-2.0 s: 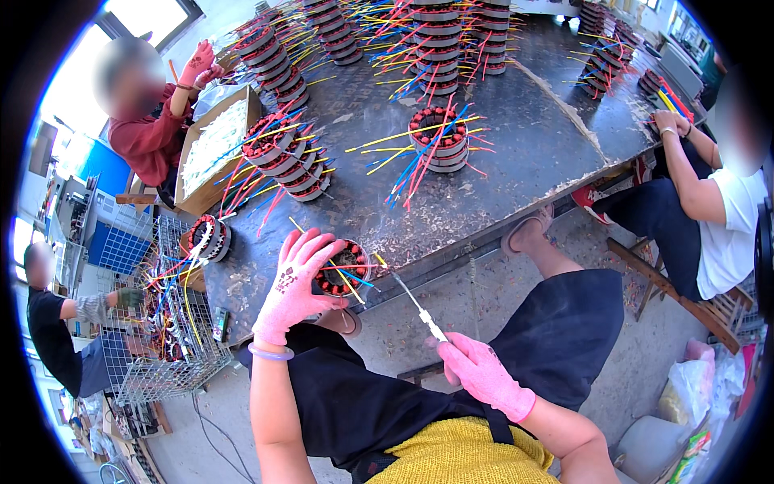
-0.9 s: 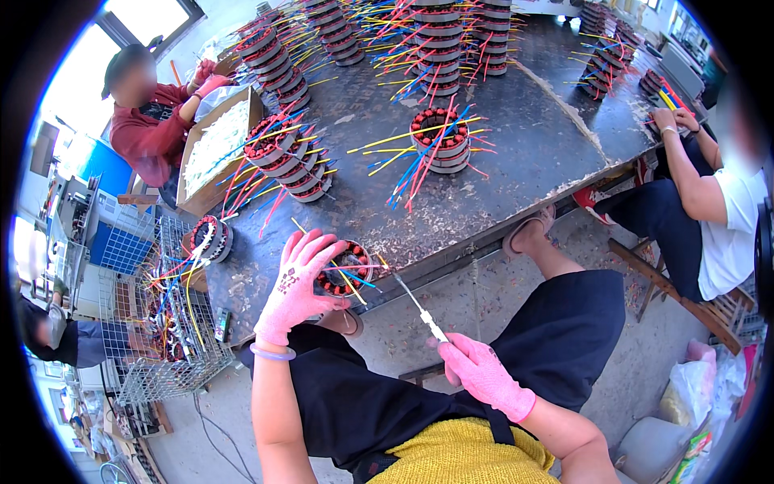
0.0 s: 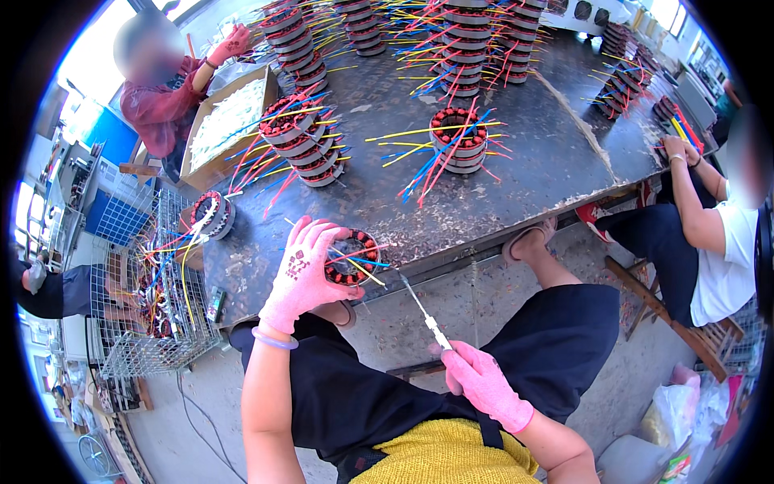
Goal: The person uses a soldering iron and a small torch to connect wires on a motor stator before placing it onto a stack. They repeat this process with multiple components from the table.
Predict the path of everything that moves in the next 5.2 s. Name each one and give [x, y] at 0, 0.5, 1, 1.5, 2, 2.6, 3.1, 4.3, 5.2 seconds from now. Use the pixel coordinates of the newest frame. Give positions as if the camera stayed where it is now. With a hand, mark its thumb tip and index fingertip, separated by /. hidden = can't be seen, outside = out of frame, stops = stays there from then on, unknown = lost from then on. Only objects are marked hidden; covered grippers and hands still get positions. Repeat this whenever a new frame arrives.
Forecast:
small torch with white handle: [435, 330] [436, 331] [436, 332] [435, 333] [436, 330] [436, 331] [435, 330] [501, 306] [511, 292]
ring-shaped motor stator with colored wires: [349, 257] [349, 258] [349, 258] hidden hidden [352, 259] [353, 258] [304, 269] [274, 106]
right hand: [447, 355]/[431, 352] [446, 358]/[431, 352] [446, 359]/[431, 353] [446, 357]/[430, 355] [446, 356]/[431, 355] [446, 356]/[431, 354] [445, 355]/[429, 354] [511, 330]/[500, 345] [520, 318]/[518, 346]

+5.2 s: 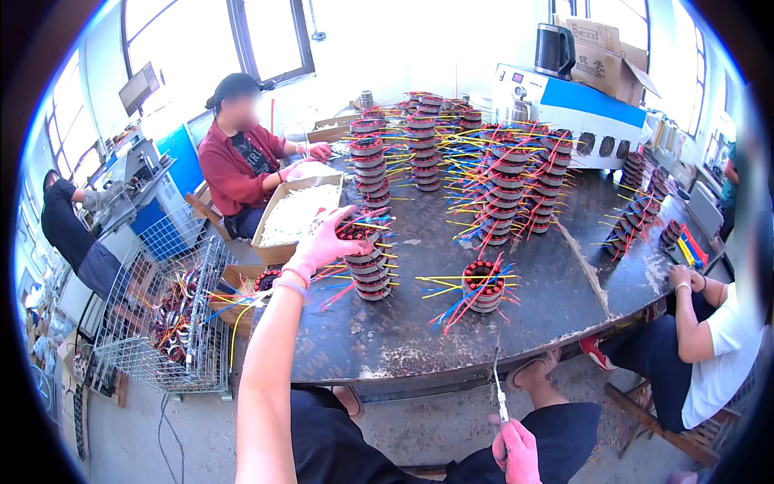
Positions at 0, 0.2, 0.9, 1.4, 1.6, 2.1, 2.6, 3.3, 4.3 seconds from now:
small torch with white handle: [502, 403] [501, 402] [478, 404] [484, 407] [490, 409] [486, 406] [487, 405] [489, 403] [498, 406]
left hand: [364, 250]/[354, 209] [367, 252]/[357, 208] [338, 266]/[338, 213] [341, 264]/[340, 204] [341, 271]/[341, 212] [373, 334]/[380, 305] [383, 342]/[394, 318] [386, 348]/[397, 323] [391, 347]/[398, 319]
right hand: [506, 423]/[501, 444] [505, 421]/[499, 444] [480, 425]/[463, 421] [484, 423]/[465, 416] [492, 426]/[472, 418] [488, 424]/[470, 416] [489, 424]/[470, 417] [489, 421]/[472, 413] [497, 426]/[480, 419]

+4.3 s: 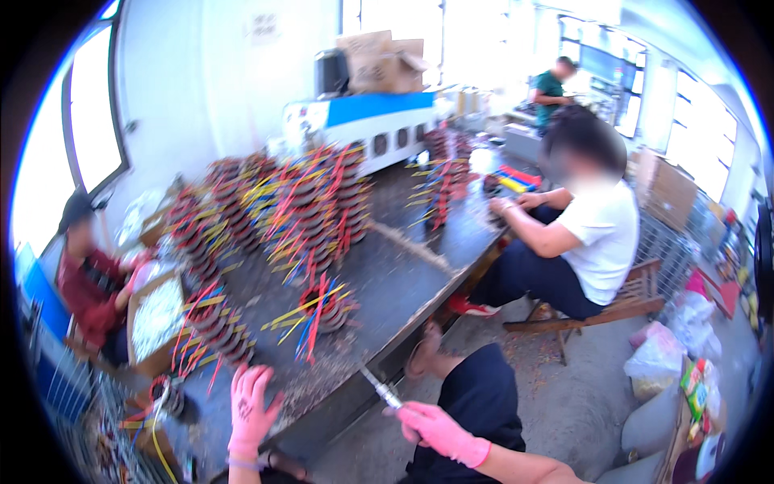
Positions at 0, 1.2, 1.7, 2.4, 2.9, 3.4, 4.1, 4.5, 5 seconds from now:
small torch with white handle: [388, 397] [423, 381] [378, 407] [375, 408] [375, 410] [377, 419] [368, 442] stops
ring-shaped motor stator with colored wires: [323, 302] [322, 320] [275, 408] stops
left hand: [281, 400]/[269, 373] [331, 346]/[301, 301] [291, 433]/[267, 386] stops
right hand: [399, 411]/[384, 415] [433, 396]/[417, 398] [387, 418]/[371, 420] [384, 419]/[369, 423] [384, 420]/[372, 429] [391, 430]/[380, 436] [383, 453]/[377, 459] stops

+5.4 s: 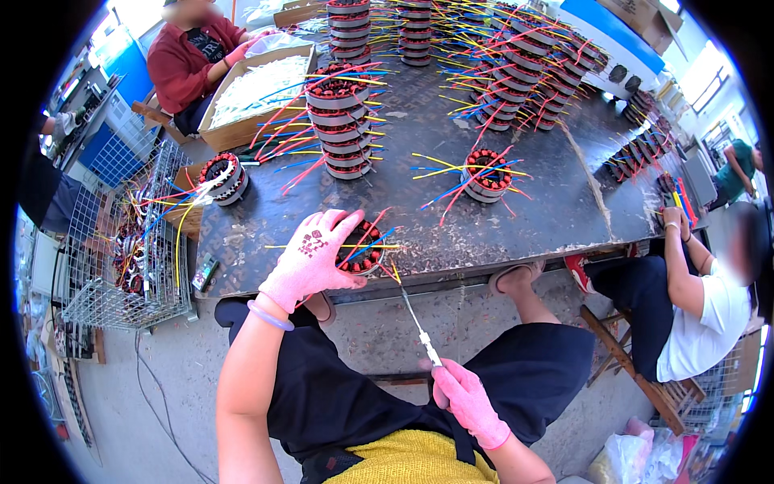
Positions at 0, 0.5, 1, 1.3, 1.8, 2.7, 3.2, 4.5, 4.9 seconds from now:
small torch with white handle: [429, 347] [431, 346] [430, 346] [430, 346] [430, 346] [428, 346] [428, 346] [441, 343] [470, 328]
right hand: [436, 370]/[421, 366] [437, 369]/[423, 367] [437, 370]/[422, 366] [438, 368]/[422, 367] [438, 370]/[423, 366] [434, 371]/[419, 366] [435, 372]/[420, 367] [448, 365]/[431, 361] [477, 352]/[458, 347]

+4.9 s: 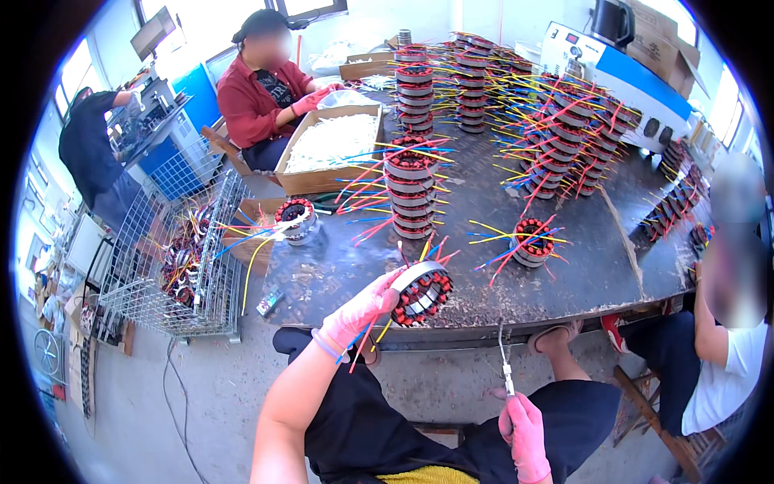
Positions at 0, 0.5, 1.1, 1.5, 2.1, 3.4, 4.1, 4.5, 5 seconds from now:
small torch with white handle: [508, 378] [507, 374] [507, 376] [502, 378] [489, 376] [485, 378] [476, 391] stops
left hand: [395, 285]/[428, 267] [381, 294]/[434, 276] [424, 302]/[426, 272] [421, 307]/[420, 274] [411, 326]/[407, 269] [405, 329]/[410, 270] [416, 333]/[425, 276] stops
right hand: [512, 398]/[495, 394] [512, 394]/[494, 395] [512, 396]/[495, 394] [508, 399]/[492, 397] [491, 393]/[472, 392] [486, 393]/[470, 399] [479, 412]/[467, 407] stops

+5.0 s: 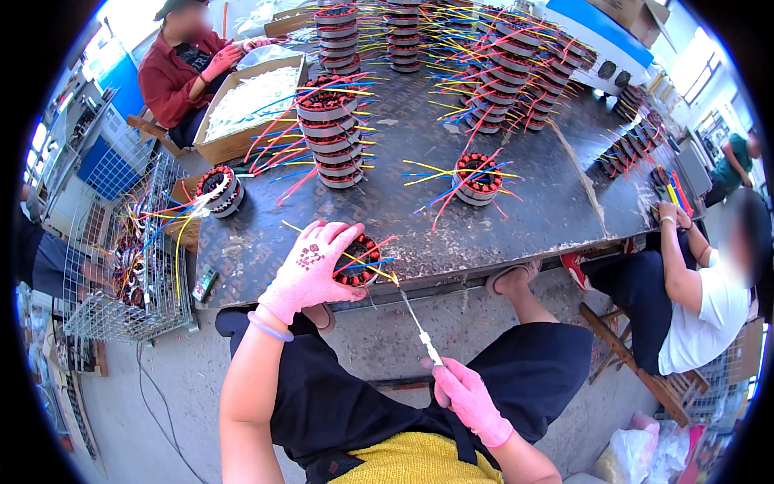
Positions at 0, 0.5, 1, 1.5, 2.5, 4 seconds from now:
small torch with white handle: [429, 347] [424, 346] [420, 338] [422, 333] [424, 342] [425, 344]
left hand: [360, 294]/[362, 226] [353, 294]/[357, 227] [335, 295]/[333, 223] [331, 294]/[334, 222] [343, 295]/[346, 230] [353, 296]/[364, 229]
right hand: [438, 369]/[423, 366] [434, 370]/[418, 366] [423, 355]/[416, 368] [423, 351]/[416, 365] [429, 360]/[418, 371] [433, 369]/[418, 364]

